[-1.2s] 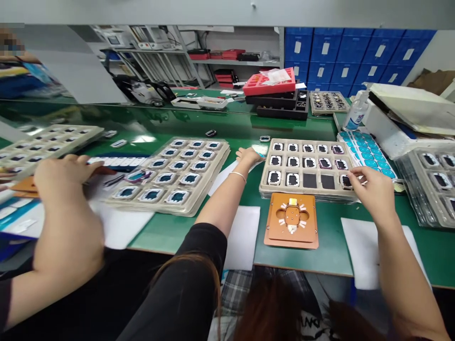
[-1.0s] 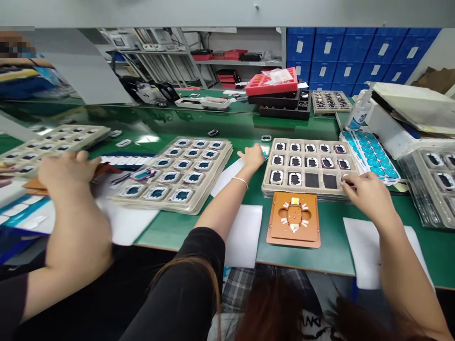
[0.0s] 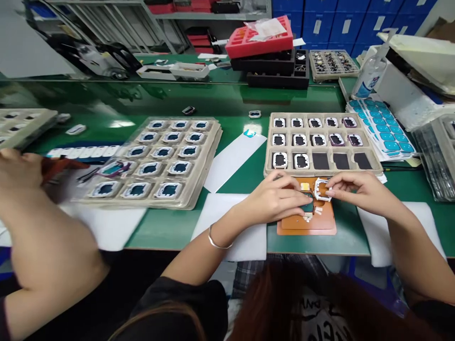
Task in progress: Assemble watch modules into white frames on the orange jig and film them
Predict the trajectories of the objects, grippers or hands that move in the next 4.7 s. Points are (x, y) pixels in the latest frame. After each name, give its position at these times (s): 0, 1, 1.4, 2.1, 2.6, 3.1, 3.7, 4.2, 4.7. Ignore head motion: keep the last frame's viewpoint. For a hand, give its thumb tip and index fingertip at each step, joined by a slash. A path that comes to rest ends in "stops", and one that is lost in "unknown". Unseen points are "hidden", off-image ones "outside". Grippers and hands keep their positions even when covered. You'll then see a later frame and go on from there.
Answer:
white watch frame: (322, 189) (304, 195) (304, 196) (305, 198) (306, 207) (241, 154) (247, 162) (242, 133) (242, 133)
white backing strip: (233, 159) (233, 159) (233, 159) (233, 159) (233, 159) (233, 159) (233, 159) (223, 149) (239, 166)
blue watch film: (307, 206) (306, 199) (306, 201) (306, 201) (310, 206) (245, 153) hidden hidden hidden
blue watch film: (250, 133) (250, 133) (250, 133) (250, 133) (250, 133) (250, 133) (250, 133) (232, 125) (240, 135)
left hand: (306, 215)/(311, 204) (306, 213)/(304, 186) (308, 217)/(303, 189) (310, 219)/(305, 191) (315, 226)/(317, 195) (258, 161)/(254, 143) (253, 179)/(249, 172) (252, 162)/(243, 150) (251, 152)/(249, 148)
right hand: (326, 192)/(325, 192) (314, 209)/(313, 206) (314, 211)/(312, 207) (313, 211)/(313, 208) (317, 225)/(313, 214) (316, 209)/(309, 189) (312, 213)/(300, 213) (311, 217)/(303, 218) (312, 217)/(304, 219)

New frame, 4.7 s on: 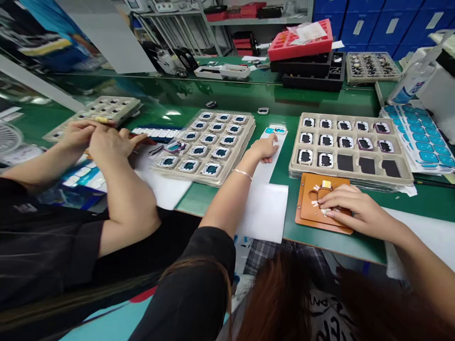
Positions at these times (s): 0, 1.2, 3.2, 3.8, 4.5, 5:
white watch frame: (326, 161) (326, 161) (326, 161) (328, 161) (335, 185) (350, 188)
blue watch film: (270, 131) hidden (326, 199) stops
right hand: (329, 212)/(321, 213) (329, 210)/(323, 214) (329, 203)/(323, 206) (329, 206)/(328, 207) (338, 197)/(338, 189) (346, 196)/(345, 177)

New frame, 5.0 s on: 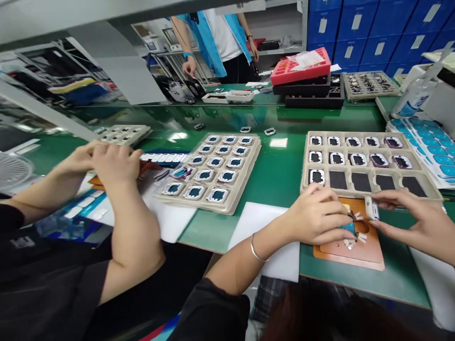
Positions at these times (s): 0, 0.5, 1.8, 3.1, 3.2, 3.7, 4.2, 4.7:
white watch frame: (372, 208) (367, 210) (354, 218) (360, 207) (354, 189) (290, 182) (312, 138) (312, 138)
blue watch film: (348, 225) (346, 224) (345, 223) (342, 210) (321, 189) (280, 179) hidden hidden
left hand: (354, 241)/(348, 221) (350, 250)/(344, 230) (348, 239)/(337, 213) (357, 229)/(331, 202) (331, 201)/(312, 182) (285, 185)/(281, 177) (284, 203)/(275, 172) (288, 191)/(277, 182)
right hand: (371, 220)/(366, 198) (374, 223)/(369, 212) (354, 237)/(351, 229) (361, 229)/(359, 213) (360, 227)/(359, 212) (356, 231)/(351, 212) (357, 227)/(351, 201) (389, 199)/(384, 194)

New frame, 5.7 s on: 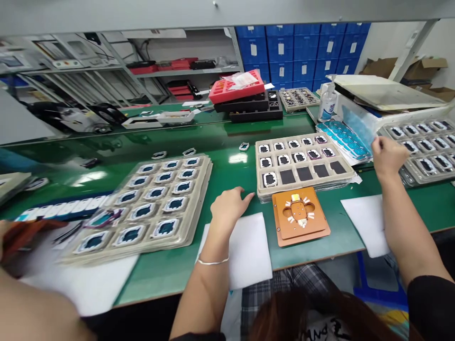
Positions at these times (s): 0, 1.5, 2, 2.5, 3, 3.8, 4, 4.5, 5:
sheet of blue watch films: (355, 123) (285, 177) (284, 178) (282, 177) (282, 176) (236, 186) (230, 193) (235, 181) (235, 181)
blue watch film: hidden (312, 171) (312, 173) (309, 172) (309, 172) (302, 211) (299, 210) stops
left hand: (251, 193)/(243, 193) (285, 202)/(280, 176) (286, 203)/(282, 178) (285, 201)/(280, 176) (285, 201)/(281, 177) (228, 183)/(215, 168) (224, 190)/(210, 170) (225, 197)/(227, 178) (236, 190)/(235, 183)
right hand: (375, 139)/(371, 145) (309, 195)/(309, 182) (306, 194)/(313, 184) (307, 191)/(309, 180) (308, 192)/(314, 193) (307, 204)/(301, 212) (307, 204)/(298, 211) (314, 189)/(306, 192) (326, 161)/(327, 158)

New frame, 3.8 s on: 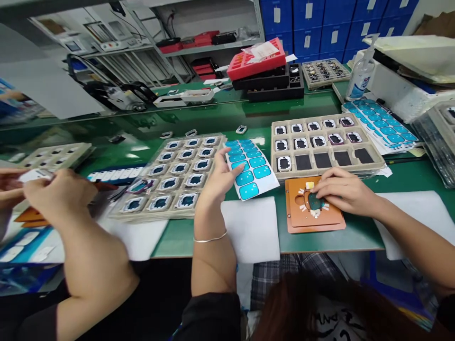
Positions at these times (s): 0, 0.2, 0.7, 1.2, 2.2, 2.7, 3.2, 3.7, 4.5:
white and purple watch frame: (353, 137) (353, 137) (353, 137) (356, 136) (324, 181) (318, 190) (311, 194) (311, 197) (309, 198)
left hand: (242, 163)/(231, 147) (239, 170)/(226, 149) (239, 177)/(243, 159) (250, 171)/(250, 164) (291, 178)/(295, 180) (312, 199)/(307, 184) (314, 213)/(312, 188) (315, 213)/(312, 190) (317, 219)/(317, 189)
right hand: (323, 194)/(315, 202) (322, 194)/(312, 201) (332, 178)/(323, 181) (350, 147)/(352, 145) (331, 190)/(331, 186) (326, 200)/(324, 196) (318, 206)/(316, 204) (318, 206)/(318, 202) (320, 214)/(320, 213)

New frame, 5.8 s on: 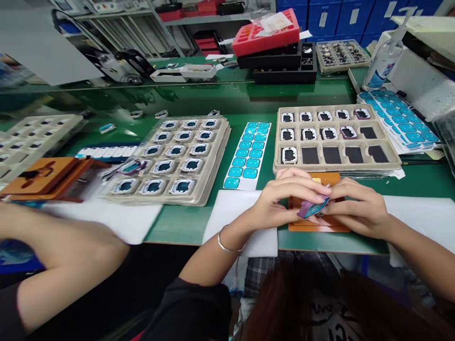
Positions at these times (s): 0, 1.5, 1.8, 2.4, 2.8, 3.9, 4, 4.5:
white and purple watch frame: (313, 207) (288, 192) (288, 190) (276, 176) (279, 182) (243, 125) stops
blue watch film: (315, 208) (287, 191) (287, 189) (274, 177) (276, 184) hidden hidden hidden
left hand: (320, 218)/(324, 206) (262, 185)/(300, 175) (258, 179)/(300, 169) (249, 169)/(293, 154) (250, 176)/(295, 162) (253, 170)/(248, 148) (255, 168)/(249, 153) (257, 144)/(251, 145)

